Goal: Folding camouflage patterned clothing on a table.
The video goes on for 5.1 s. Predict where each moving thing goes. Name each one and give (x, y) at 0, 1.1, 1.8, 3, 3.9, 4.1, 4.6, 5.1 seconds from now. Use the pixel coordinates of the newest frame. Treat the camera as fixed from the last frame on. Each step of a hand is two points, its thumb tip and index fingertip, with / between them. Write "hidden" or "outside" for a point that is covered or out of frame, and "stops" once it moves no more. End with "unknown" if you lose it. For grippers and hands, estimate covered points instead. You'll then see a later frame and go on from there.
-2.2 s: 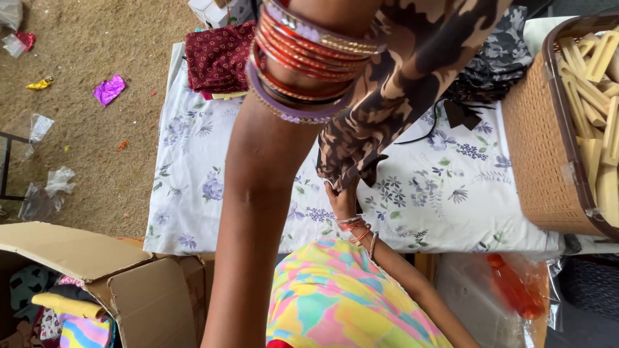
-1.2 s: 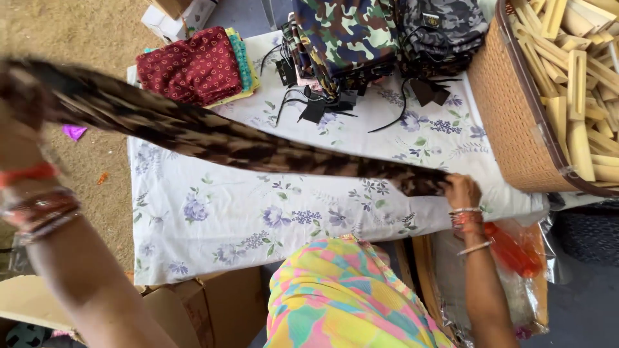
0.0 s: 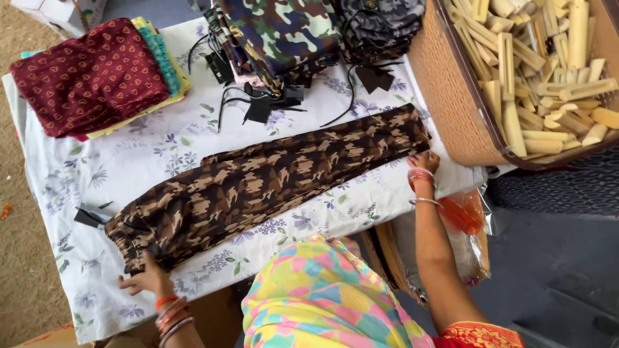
brown camouflage pants: (271, 184) (292, 201) (303, 213) (271, 209) (276, 199) stops
left hand: (145, 250)/(116, 278) (161, 260)/(136, 269) (160, 219)/(161, 222) (168, 281)/(169, 281) (277, 227)/(269, 211) (286, 259)/(289, 241) (275, 218)/(257, 204) (224, 229)/(211, 224)
right hand: (423, 150)/(432, 147) (447, 165)/(457, 158) (445, 141)/(447, 135) (443, 166)/(463, 162) (369, 190)/(369, 177) (414, 189)/(419, 168) (373, 184)/(375, 162) (425, 156)/(434, 136)

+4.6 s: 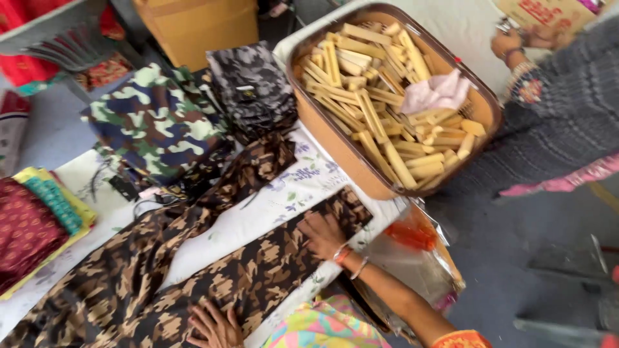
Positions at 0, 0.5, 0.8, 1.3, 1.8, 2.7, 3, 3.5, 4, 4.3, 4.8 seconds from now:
brown camouflage pants: (198, 295) (198, 295) (198, 295) (198, 295) (198, 295) (198, 295) (145, 244) (144, 255) (199, 266) (215, 274) (219, 279)
left hand: (227, 310)/(203, 303) outside/(152, 347) (176, 323)/(155, 316) (161, 334)/(132, 333) outside (111, 290)/(64, 282) (83, 304)/(72, 292) (66, 326)/(59, 318) outside outside outside
right hand: (309, 243)/(302, 222) (349, 198)/(350, 177) (338, 219)/(344, 196) (341, 217)/(348, 198) (371, 210)/(380, 192) (264, 136)/(243, 128) (266, 142)/(247, 131) (279, 129)/(268, 126) (337, 162)/(331, 161) (352, 184)/(346, 174) (359, 182)/(363, 172)

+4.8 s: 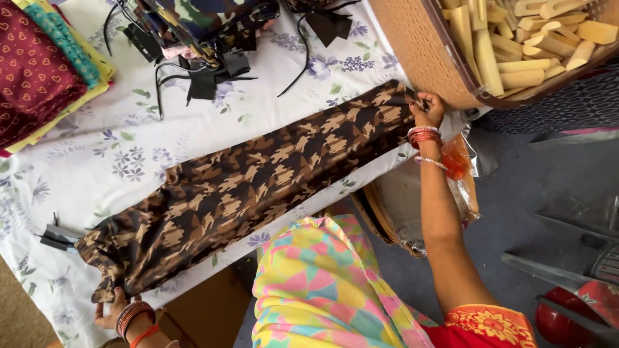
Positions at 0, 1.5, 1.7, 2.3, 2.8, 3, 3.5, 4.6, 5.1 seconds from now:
brown camouflage pants: (247, 186) (259, 192) (254, 193) (257, 189) (270, 187) (270, 187) (252, 196) (221, 207) (221, 207)
left hand: (118, 287)/(97, 302) (187, 182)/(191, 173) (185, 184)/(182, 174) (172, 185)/(172, 179) (194, 178)/(191, 173) (184, 192)/(161, 188) (136, 277)/(123, 293) (216, 265)/(197, 251) (202, 180)/(178, 164)
right hand: (410, 104)/(419, 93) (401, 98)/(409, 91) (404, 102)/(411, 98) (399, 97)/(409, 96) (413, 92)/(416, 86) (412, 104)/(423, 90) (423, 125)/(436, 119) (355, 165)/(368, 136) (358, 133)/(372, 108)

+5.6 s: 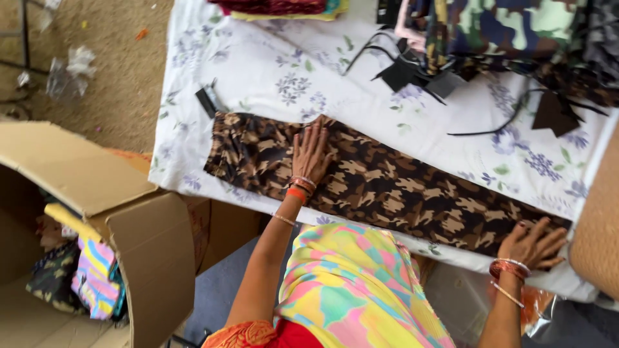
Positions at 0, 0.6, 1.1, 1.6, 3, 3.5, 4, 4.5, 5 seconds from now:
left hand: (332, 150)/(326, 126) (247, 133)/(225, 119) (300, 183)/(283, 160) (258, 158)/(237, 143) (256, 159)/(235, 144) (310, 173)/(290, 154) (299, 177)/(279, 155) (300, 165)/(285, 147) (268, 150)/(247, 133)
right hand: (519, 223)/(547, 216) (528, 230)/(561, 224) (522, 218)/(556, 214) (435, 198)/(478, 177) (301, 258)/(381, 262) (409, 198)/(460, 166) (486, 190)/(514, 171) (533, 211)/(568, 201) (423, 179)/(498, 154)

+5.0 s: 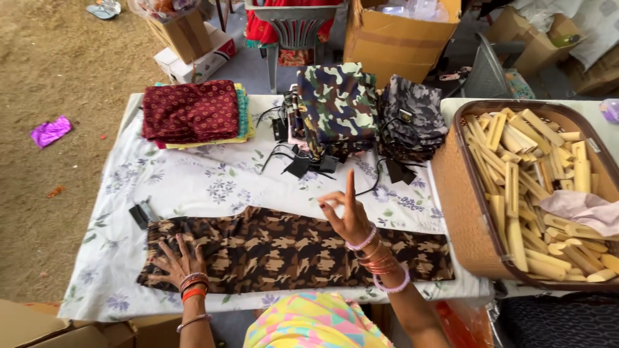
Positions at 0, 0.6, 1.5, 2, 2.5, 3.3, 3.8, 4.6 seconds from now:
brown camouflage pants: (290, 251) (290, 251) (290, 251) (291, 243) (289, 243) (288, 236) stops
left hand: (201, 244)/(179, 232) (193, 248)/(166, 240) (243, 207)/(245, 188) (247, 210)/(249, 194) (243, 211)/(248, 205) (241, 228)/(254, 207) (272, 236)/(264, 211) (273, 233)/(264, 206)
right hand: (324, 203)/(353, 170) (216, 287)/(212, 215) (402, 229)/(413, 210) (425, 241)/(417, 219) (425, 239)/(424, 230) (258, 231)/(262, 206) (270, 242)/(267, 215) (403, 243)/(415, 226)

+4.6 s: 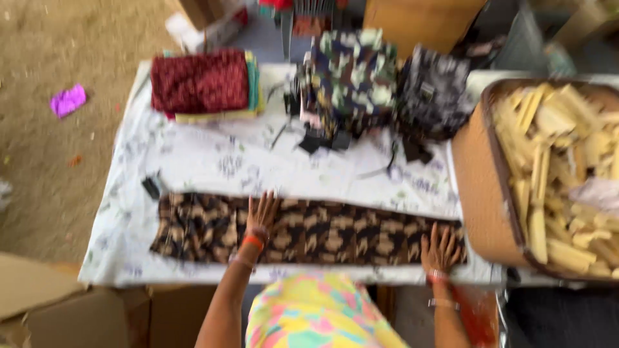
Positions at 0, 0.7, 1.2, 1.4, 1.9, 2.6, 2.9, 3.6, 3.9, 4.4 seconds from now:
brown camouflage pants: (305, 231) (305, 231) (305, 231) (304, 223) (306, 230) (288, 219) (252, 218) (239, 220) (239, 220) (249, 228)
left hand: (287, 223)/(278, 195) (284, 214)/(273, 188) (295, 230)/(293, 207) (296, 233)/(295, 210) (339, 223)/(345, 226) (329, 211)/(339, 217) (249, 226)/(264, 225) (198, 235)/(207, 233) (230, 215)/(231, 208) (273, 214)/(260, 199)
right hand: (422, 239)/(435, 222) (440, 241)/(460, 235) (437, 239)/(457, 240) (439, 239)/(456, 241) (431, 231)/(437, 227) (372, 206)/(368, 199) (287, 203)/(288, 194) (252, 211)/(256, 197) (336, 222)/(352, 211) (330, 225)/(347, 218)

